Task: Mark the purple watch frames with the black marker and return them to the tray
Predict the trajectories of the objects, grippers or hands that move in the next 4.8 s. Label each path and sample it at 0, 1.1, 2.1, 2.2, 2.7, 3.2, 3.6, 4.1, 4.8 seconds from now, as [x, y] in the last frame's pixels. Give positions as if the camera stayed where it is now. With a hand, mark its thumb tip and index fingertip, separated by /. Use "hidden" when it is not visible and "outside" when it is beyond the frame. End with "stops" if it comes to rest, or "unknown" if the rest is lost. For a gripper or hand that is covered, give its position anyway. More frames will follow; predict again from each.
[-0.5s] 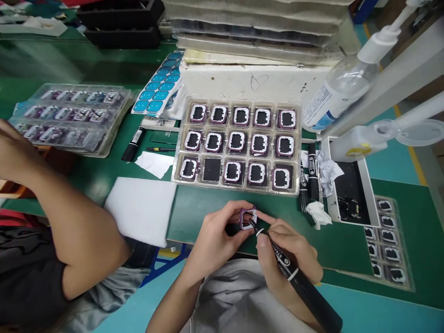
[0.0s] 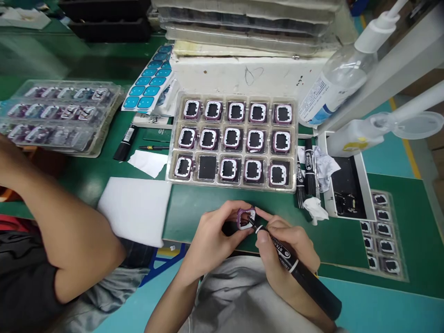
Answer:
black marker: [297, 269] [292, 269] [288, 274] [283, 276] [281, 274] [283, 272] [287, 270] stops
right hand: [260, 233]/[265, 241] [257, 230]/[259, 238] [258, 227]/[256, 238] [256, 228]/[253, 240] [254, 228]/[250, 243] [256, 227]/[253, 237] [257, 227]/[255, 240] stops

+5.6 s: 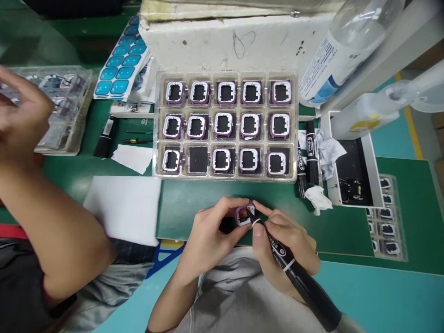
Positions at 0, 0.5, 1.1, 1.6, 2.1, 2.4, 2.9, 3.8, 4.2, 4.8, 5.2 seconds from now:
purple watch frame with white insert: [244, 216] [245, 215] [221, 188] [199, 158] stops
purple watch frame with white insert: [222, 160] [222, 160] [222, 160] [223, 159] [217, 191] [236, 204] [250, 214] stops
black marker: [292, 269] [295, 271] [318, 270] [314, 263] [315, 266] [320, 273] [308, 266] [309, 265] [287, 275] [302, 266] [306, 269]
left hand: [248, 221]/[247, 206] [250, 224]/[248, 205] [227, 194]/[221, 165] [226, 174]/[222, 161] [235, 201]/[206, 196] [252, 215]/[240, 192] [254, 221]/[253, 205] [254, 220]/[257, 210] [249, 220]/[255, 208] [252, 220]/[255, 209] [256, 222]/[253, 206]
right hand: [258, 223]/[257, 238] [259, 225]/[259, 239] [275, 229]/[280, 250] [278, 227]/[282, 246] [276, 228]/[281, 243] [276, 230]/[286, 248] [266, 225]/[271, 236] [268, 225]/[272, 237] [255, 224]/[260, 250] [262, 224]/[263, 233] [267, 227]/[269, 240]

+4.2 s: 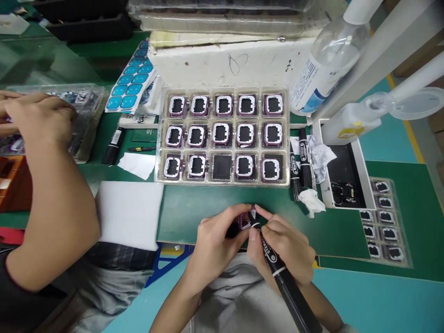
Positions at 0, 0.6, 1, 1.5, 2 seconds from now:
black marker: [280, 275] [294, 265] [297, 267] [295, 265] [304, 275]
left hand: [246, 223]/[251, 211] [249, 223]/[251, 212] [253, 225]/[249, 209] [251, 224]/[250, 212] [258, 233]/[247, 208]
right hand: [251, 226]/[255, 250] [257, 226]/[257, 234] [261, 228]/[262, 240] [260, 224]/[261, 234] [263, 235]/[269, 245]

